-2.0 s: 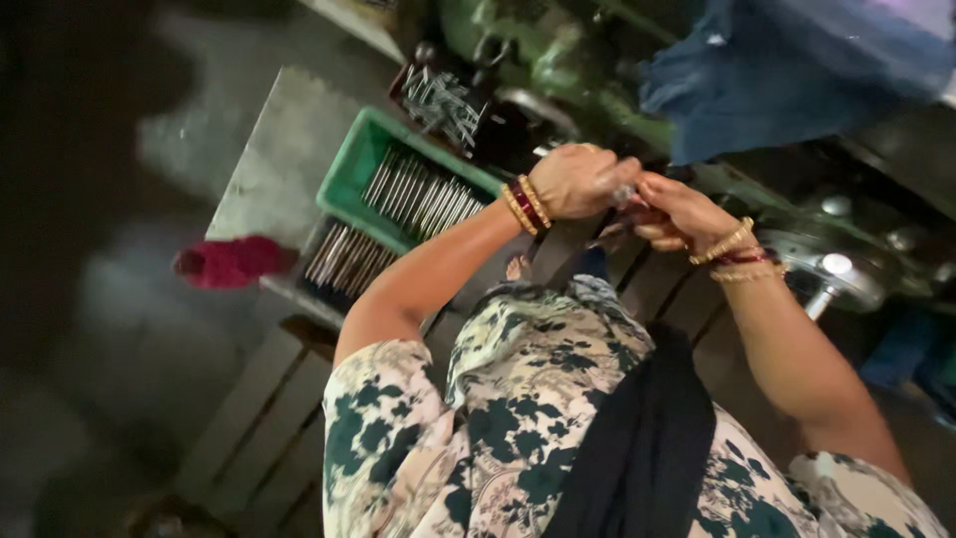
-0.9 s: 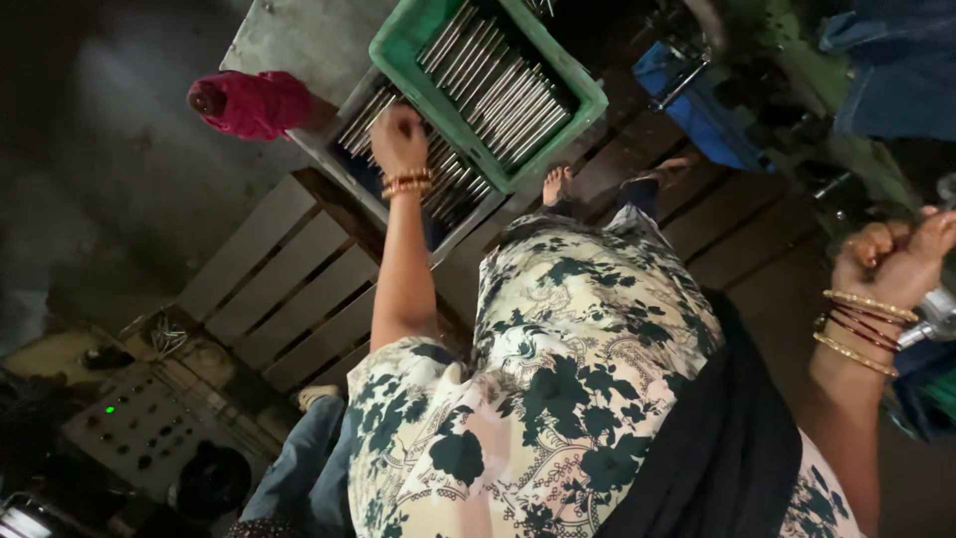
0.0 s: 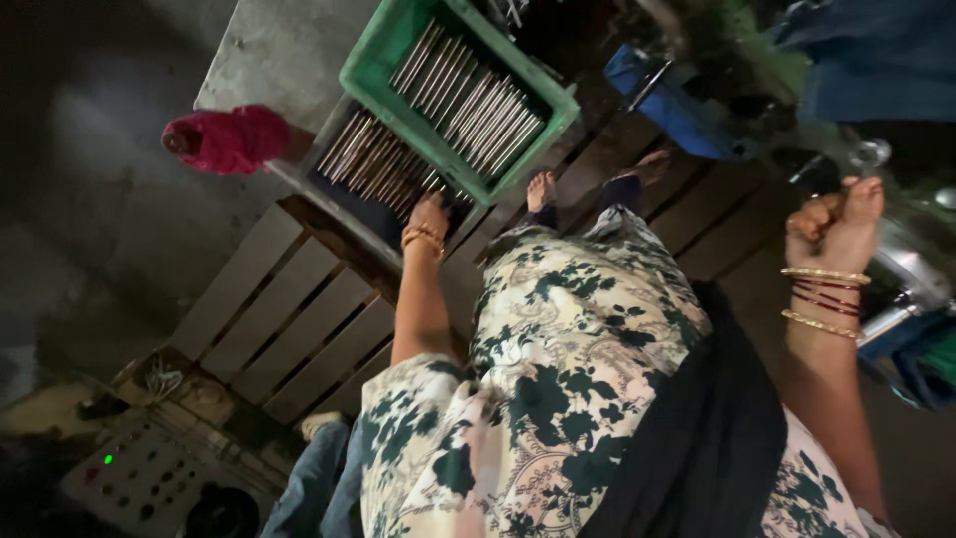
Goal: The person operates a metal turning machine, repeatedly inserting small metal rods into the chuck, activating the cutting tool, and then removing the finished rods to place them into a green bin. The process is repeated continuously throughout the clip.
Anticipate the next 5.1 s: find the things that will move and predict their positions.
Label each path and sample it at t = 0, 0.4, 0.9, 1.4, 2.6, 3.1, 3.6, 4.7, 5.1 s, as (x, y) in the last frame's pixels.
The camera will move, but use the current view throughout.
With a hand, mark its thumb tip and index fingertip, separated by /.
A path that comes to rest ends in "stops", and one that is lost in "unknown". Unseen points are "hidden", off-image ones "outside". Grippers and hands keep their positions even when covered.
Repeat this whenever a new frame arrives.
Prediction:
small metal clamp collar (drive dog): (869, 154) (822, 138) (894, 154) outside outside outside outside outside outside
steel rod: (435, 191) (556, 99) (835, 215) outside outside hidden outside outside outside
thin metal key pin: hidden hidden hidden hidden (786, 252) outside hidden hidden hidden
left hand: (436, 211)/(432, 190) (536, 115)/(541, 97) (743, 138)/(758, 105) (781, 176)/(801, 157) (812, 114)/(758, 115) outside outside outside outside
right hand: (878, 187)/(852, 192) (763, 160)/(751, 168) (746, 148)/(730, 169) (791, 148)/(767, 177) (882, 170)/(858, 176) outside outside outside outside

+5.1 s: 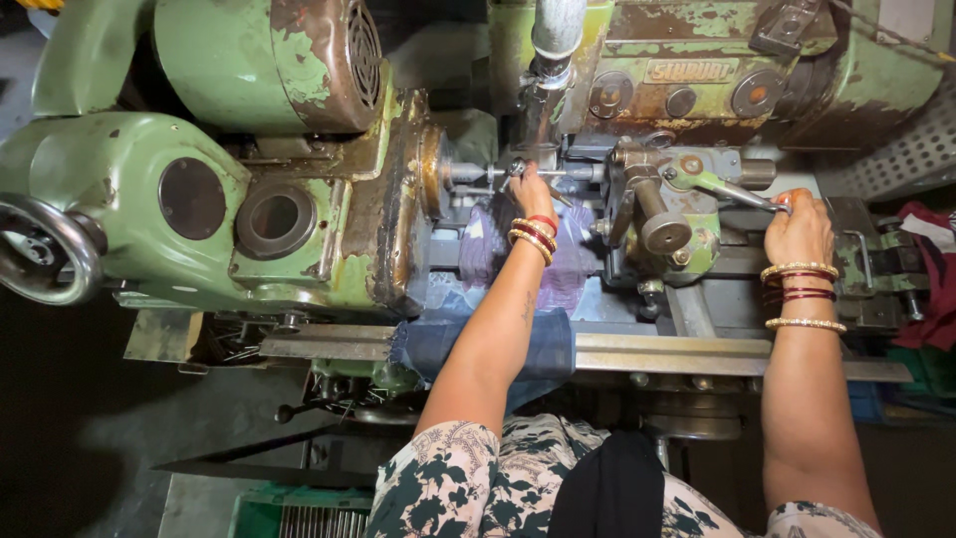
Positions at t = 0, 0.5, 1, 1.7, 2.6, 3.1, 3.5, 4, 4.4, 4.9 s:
tailstock lever with black knob: (742, 196) (740, 195) (723, 202) (730, 191) (740, 226) stops
small metal clamp collar (drive dog): (517, 170) (517, 169) (488, 167) (488, 171) (488, 185) (488, 185) hidden hidden hidden hidden
small metal clamp collar (drive dog): (491, 175) (491, 175) hidden hidden hidden (278, 366) (409, 450) (411, 490) (476, 397) (530, 387)
steel rod: (551, 191) (551, 190) (528, 178) (520, 173) (524, 182) (524, 182) hidden hidden hidden hidden
steel rod: (530, 172) (530, 172) (529, 182) (527, 195) (406, 296) (279, 402) outside outside outside outside
left hand: (529, 163)/(532, 160) (528, 162)/(532, 162) (506, 158)/(512, 163) (496, 160)/(510, 168) (568, 215)/(546, 198) (282, 379)/(284, 359) (398, 480)/(379, 469) (390, 522)/(380, 504) (386, 526)/(380, 513) outside
right hand: (783, 211)/(782, 199) (780, 212)/(779, 202) (761, 219)/(766, 220) (774, 206)/(772, 207) (825, 345)/(821, 330) (614, 430)/(613, 419) (426, 453)/(422, 464) (382, 520)/outside (472, 439)/(475, 439) (589, 420)/(610, 444)

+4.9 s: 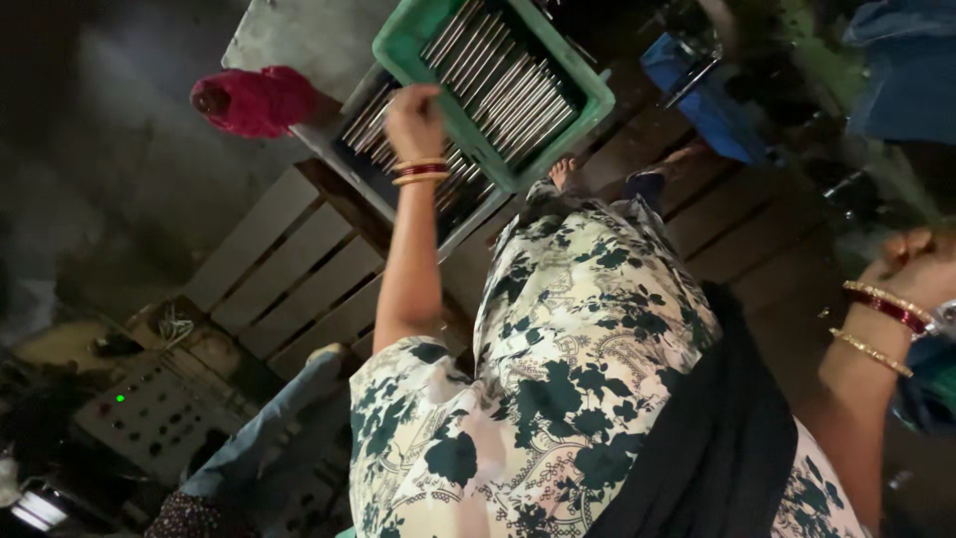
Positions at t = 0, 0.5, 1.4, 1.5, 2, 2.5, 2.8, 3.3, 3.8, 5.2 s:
small metal clamp collar (drive dog): (909, 135) (948, 169) (819, 103) (820, 104) (840, 119) (823, 135) (848, 165) (757, 205) (649, 82) hidden
steel rod: hidden (448, 158) (763, 150) (752, 160) (778, 171) (755, 178) (828, 171) (779, 183) (643, 86) outside
left hand: (430, 105)/(434, 98) (462, 174)/(465, 163) (822, 121)/(856, 77) (817, 124)/(837, 92) (854, 138)/(890, 100) (833, 141)/(841, 128) (859, 202)/(896, 175) (826, 234)/(812, 221) (706, 67)/(657, 84) outside
right hand: outside/(947, 252) outside/(942, 202) (809, 132)/(796, 138) (830, 136)/(818, 136) (823, 139)/(807, 154) (859, 163)/(837, 168) (848, 169)/(826, 185) (741, 187)/(713, 230) (875, 244)/(868, 248) outside

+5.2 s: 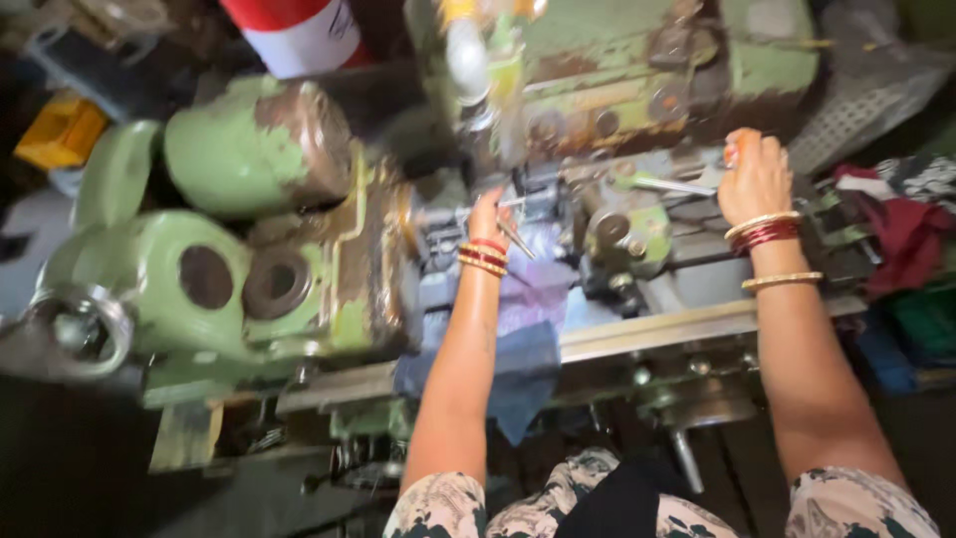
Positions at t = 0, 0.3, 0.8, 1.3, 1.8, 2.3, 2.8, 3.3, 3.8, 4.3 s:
tailstock lever with black knob: (675, 185) (667, 160) (672, 165) (659, 172) (658, 174) (660, 177) (642, 181) (641, 179) (671, 178) (691, 171)
small metal clamp collar (drive dog): hidden hidden hidden (480, 204) (480, 204) (477, 205) (456, 220) (455, 216) (462, 222) (472, 229)
steel rod: (500, 205) (500, 205) (500, 205) (500, 205) (500, 205) (500, 205) (488, 231) (489, 225) (497, 232) hidden
steel rod: (512, 236) (503, 215) (506, 216) (509, 217) (511, 218) (507, 218) (490, 220) (485, 212) (497, 216) (502, 222)
left hand: (499, 183)/(499, 193) (498, 187)/(500, 192) (490, 185)/(494, 200) (491, 196)/(490, 194) (492, 197)/(492, 197) (487, 195)/(493, 208) (459, 207)/(465, 212) (457, 205)/(469, 212) (471, 209)/(471, 214) (538, 249)/(507, 234)
right hand: (733, 153)/(731, 138) (705, 183)/(701, 168) (708, 185)/(702, 178) (707, 180)/(702, 179) (710, 182)/(701, 180) (712, 183)/(705, 184) (695, 193)/(696, 185) (692, 189)/(689, 185) (727, 206)/(719, 182) (863, 348)/(859, 339)

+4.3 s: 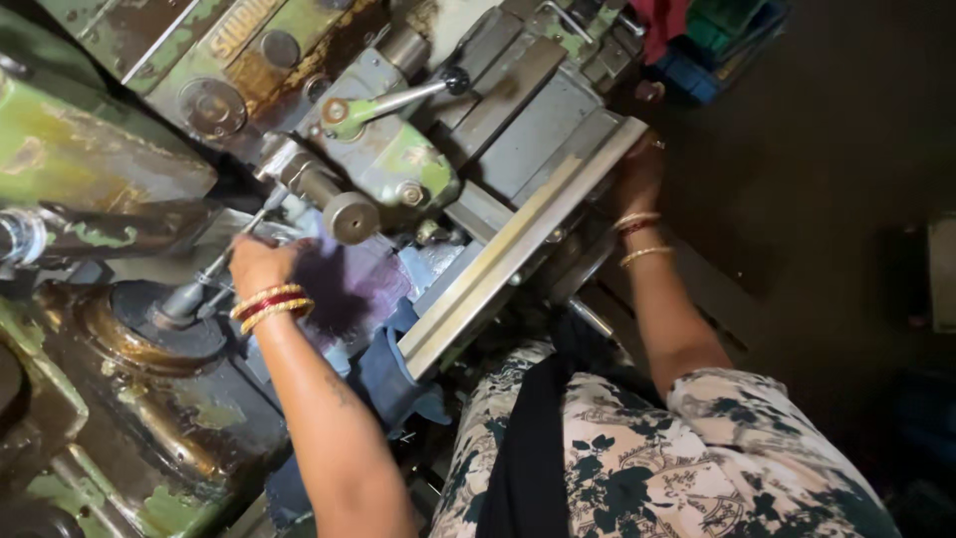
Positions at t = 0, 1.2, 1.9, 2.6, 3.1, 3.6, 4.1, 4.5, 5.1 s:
small metal clamp collar (drive dog): hidden (379, 501) (370, 460) (404, 433) (430, 412) (376, 483) (355, 514) outside outside
left hand: (303, 244)/(256, 249) (383, 520)/(357, 527) outside outside outside outside (363, 524)/(353, 505) outside outside
right hand: (651, 143)/(646, 133) (382, 482)/(391, 485) (401, 437)/(403, 430) (487, 337)/(491, 337) (467, 351)/(471, 350) (407, 466)/(416, 456) (372, 512)/(378, 509) (377, 515)/(399, 533) (398, 490)/(413, 505)

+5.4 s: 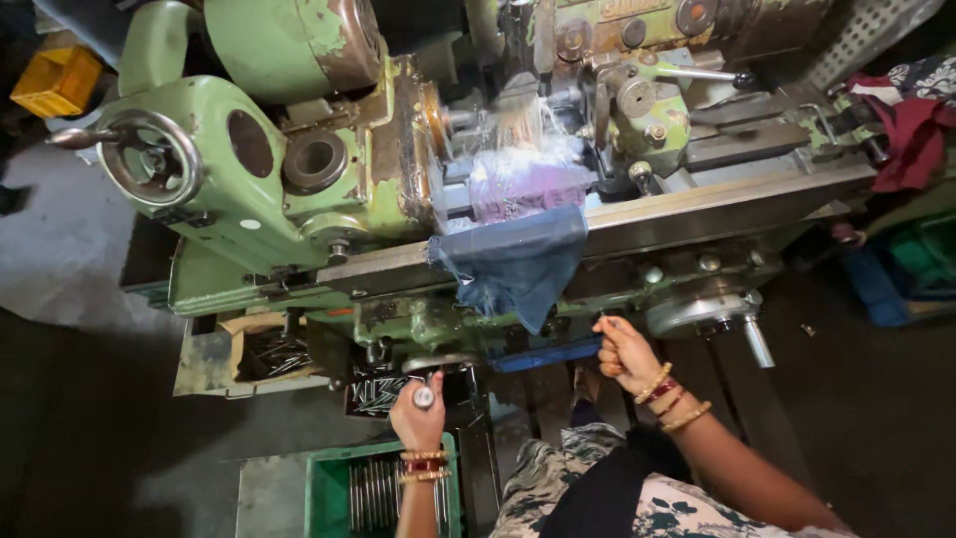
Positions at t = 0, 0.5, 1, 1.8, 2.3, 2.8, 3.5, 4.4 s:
tailstock lever with black knob: (702, 75) (702, 75) (702, 75) (705, 90) (699, 97) (702, 98) (696, 105) (698, 114)
small metal clamp collar (drive dog): (424, 398) (446, 396) (487, 323) (527, 127) (516, 130) (517, 126) (515, 133) (502, 156)
steel rod: hidden hidden hidden (524, 134) (524, 134) (524, 134) (524, 134) (536, 179)
steel rod: (423, 400) (444, 398) (485, 326) (563, 152) hidden hidden (543, 148) (533, 161)
thin metal key pin: hidden (601, 323) (568, 281) hidden hidden hidden hidden hidden
left hand: (440, 370)/(427, 395) (461, 374)/(446, 399) (505, 300)/(486, 320) (538, 115)/(543, 121) (524, 117)/(522, 127) (522, 118)/(525, 130) (523, 125)/(527, 130) (508, 144)/(512, 155)
right hand: (606, 319)/(602, 331) (594, 323)/(591, 333) (565, 283)/(564, 294) (754, 73)/(750, 66) (738, 94)/(737, 97) (723, 101)/(719, 105) (737, 102)/(732, 105) (736, 117)/(735, 116)

